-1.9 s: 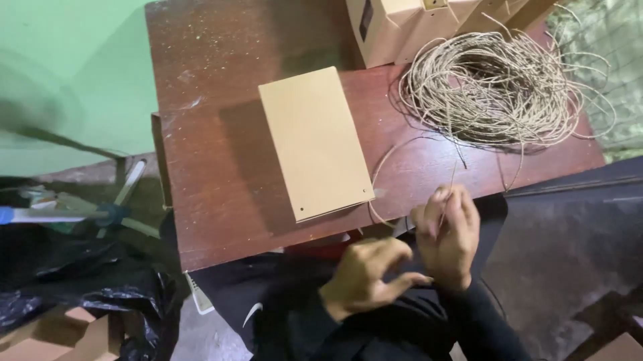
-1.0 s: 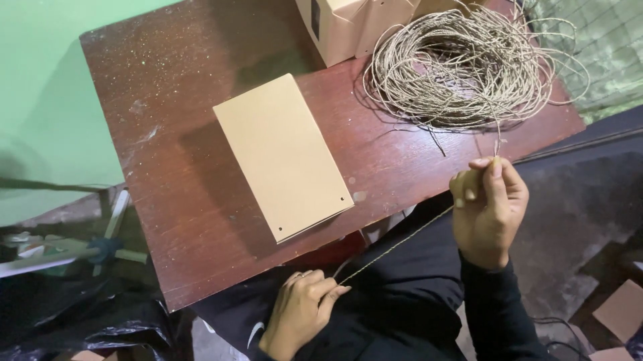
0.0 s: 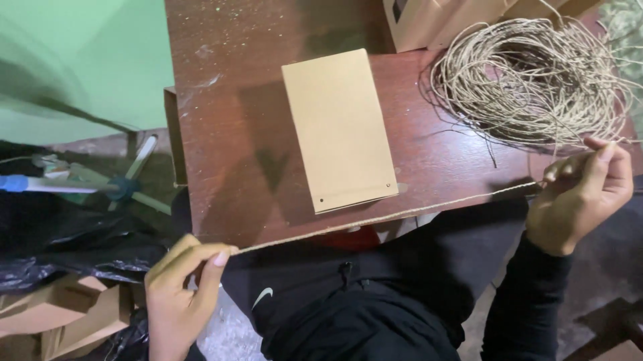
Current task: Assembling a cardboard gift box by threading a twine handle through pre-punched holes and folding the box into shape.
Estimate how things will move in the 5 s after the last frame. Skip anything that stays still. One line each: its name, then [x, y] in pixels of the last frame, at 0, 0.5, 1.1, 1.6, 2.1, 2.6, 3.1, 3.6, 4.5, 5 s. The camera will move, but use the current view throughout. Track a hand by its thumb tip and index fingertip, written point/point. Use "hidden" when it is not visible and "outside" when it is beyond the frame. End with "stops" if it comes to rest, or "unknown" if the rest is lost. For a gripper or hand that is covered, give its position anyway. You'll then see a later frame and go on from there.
tan cardboard gift box: [340, 131] [340, 131] [340, 131] [340, 131] [340, 131] [340, 131] [340, 129] [341, 128] [366, 172] [393, 205]
single length of twine: [377, 219] [322, 175] [442, 193] [385, 227] [394, 240] [433, 268] [481, 229] [485, 236] hidden hidden
left hand: [220, 248]/[235, 253] [297, 215]/[289, 186] [389, 251]/[372, 237] [378, 250]/[375, 240] [371, 236]/[370, 245] [362, 227]/[338, 215] [341, 206]/[329, 200] [340, 201]/[323, 202] [347, 237]/[353, 234] [407, 306]/[393, 268]
right hand: [607, 147]/[584, 150] [502, 133]/[506, 133] [376, 270]/[377, 234] [393, 235]/[397, 231] [391, 231]/[392, 230] [393, 213]/[392, 213] [390, 201]/[392, 202] [390, 194]/[393, 195] [396, 231]/[402, 239] [426, 262]/[444, 263]

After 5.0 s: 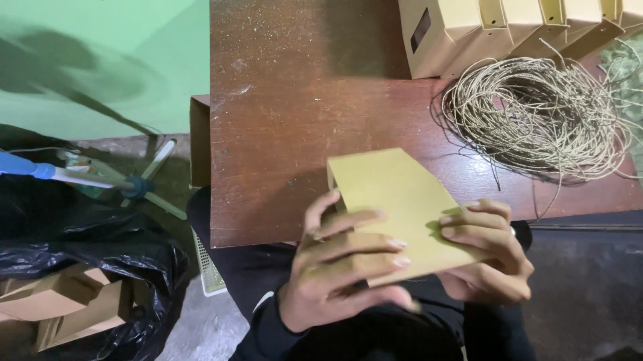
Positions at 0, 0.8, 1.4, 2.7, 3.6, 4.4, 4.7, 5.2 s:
tan cardboard gift box: [402, 213] [425, 203] [419, 195] [419, 195] [422, 197] [424, 198] [420, 198] [412, 190]
single length of twine: hidden [419, 280] [410, 282] [387, 294] [369, 297] [372, 293] [391, 347] [375, 336]
left hand: [412, 300]/[402, 263] [430, 215]/[423, 218] [395, 197]/[360, 189] [394, 198]/[378, 195] [400, 204]/[379, 204] [389, 210]/[344, 203] [392, 207]/[363, 189] [359, 191]/[357, 177]
right hand: [431, 264]/[447, 268] [467, 230]/[461, 227] [457, 206]/[458, 206] [418, 208]/[421, 203] [409, 194]/[423, 207] [391, 201]/[399, 209] [389, 208]/[419, 178] [375, 201]/[399, 177]

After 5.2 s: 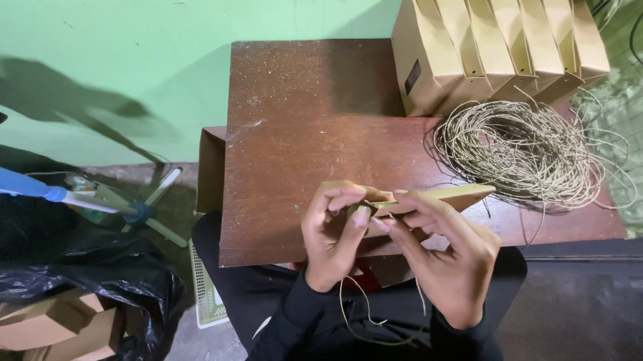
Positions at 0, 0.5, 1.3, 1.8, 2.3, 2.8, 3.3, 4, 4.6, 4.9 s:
tan cardboard gift box: [412, 208] [415, 207] [416, 200] [414, 199] [411, 204] [427, 211] [410, 214] [332, 192] [335, 194] [358, 201]
single length of twine: [382, 341] [384, 342] [352, 280] [372, 254] [360, 212] [402, 220] [419, 207] [408, 191] [421, 186] [430, 240]
left hand: [365, 209]/[364, 198] [344, 200]/[345, 201] [241, 202]/[257, 203] [400, 221]/[390, 169] [396, 205]/[406, 191] [406, 221]/[415, 205] [390, 207]/[400, 196] [280, 170]/[276, 207] [293, 173]/[298, 182] [324, 182]/[331, 172]
right hand: [379, 219]/[400, 197] [384, 222]/[402, 194] [396, 218]/[402, 200] [403, 218]/[405, 200] [430, 210]/[468, 174] [488, 204]/[470, 192] [483, 198]/[472, 195] outside/[603, 242] outside [546, 220]/[543, 228]

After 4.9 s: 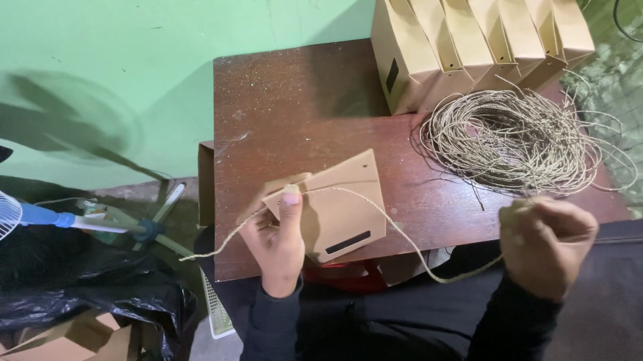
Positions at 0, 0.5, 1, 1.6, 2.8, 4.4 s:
tan cardboard gift box: [332, 208] [352, 208] [355, 215] [358, 217] [360, 209] [329, 211]
single length of twine: [407, 241] [399, 251] [387, 240] [391, 242] [440, 265] [396, 267]
left hand: [294, 192]/[304, 180] [325, 205]/[335, 196] [330, 216]/[342, 206] [334, 218]/[343, 210] [393, 253]/[387, 240] [389, 253]/[389, 252]
right hand: [525, 210]/[523, 219] [429, 218]/[436, 212] [418, 217]/[425, 213] [418, 214]/[423, 212] [434, 220]/[454, 204] [468, 195]/[455, 204]

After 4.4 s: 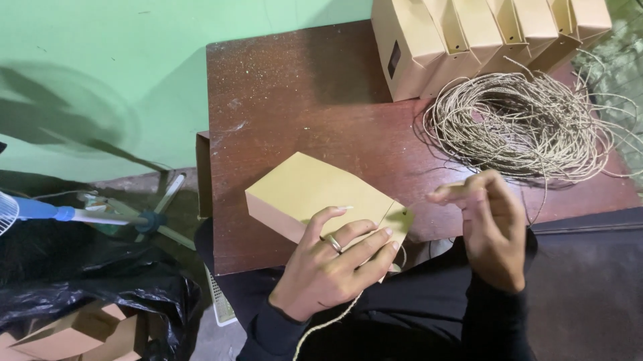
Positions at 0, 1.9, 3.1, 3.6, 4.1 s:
tan cardboard gift box: [327, 206] [340, 175] [342, 167] stops
single length of twine: [397, 263] [445, 202] [441, 202] stops
left hand: [389, 249]/[390, 248] [366, 231]/[374, 230] [367, 243]/[348, 219] [372, 242]/[357, 227] [369, 243]/[359, 229]
right hand: [473, 187]/[458, 196] [562, 237]/[548, 256] [378, 228]/[382, 228] stops

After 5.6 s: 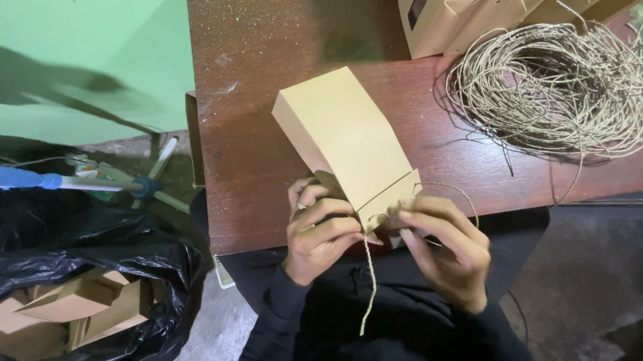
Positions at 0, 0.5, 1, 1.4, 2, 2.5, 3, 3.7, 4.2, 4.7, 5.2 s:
tan cardboard gift box: [347, 145] [352, 158] [411, 193] [420, 210] [450, 195] [449, 190] [447, 190] [449, 187] [448, 178] stops
single length of twine: [464, 196] [452, 302] [435, 329] [449, 329] [456, 211] [445, 202] [442, 201] [437, 200] [437, 190] stops
left hand: [371, 230]/[360, 227] [348, 240]/[338, 237] [380, 272]/[365, 262] [382, 295]/[375, 273] [359, 254]/[340, 255] [289, 250]/[264, 236] [312, 246]/[288, 223] [303, 255]/[283, 250] [336, 273]/[310, 270] [355, 269]/[306, 277] [359, 266]/[315, 261]
right hand: [404, 226]/[402, 216] [527, 220]/[543, 186] [444, 241]/[438, 237] [482, 247]/[453, 249] [519, 248]/[517, 210] [519, 235]/[519, 208] [518, 220]/[515, 208] [508, 205]/[522, 197] [502, 188]/[506, 184] [503, 197]/[510, 187] [495, 210]/[508, 186]

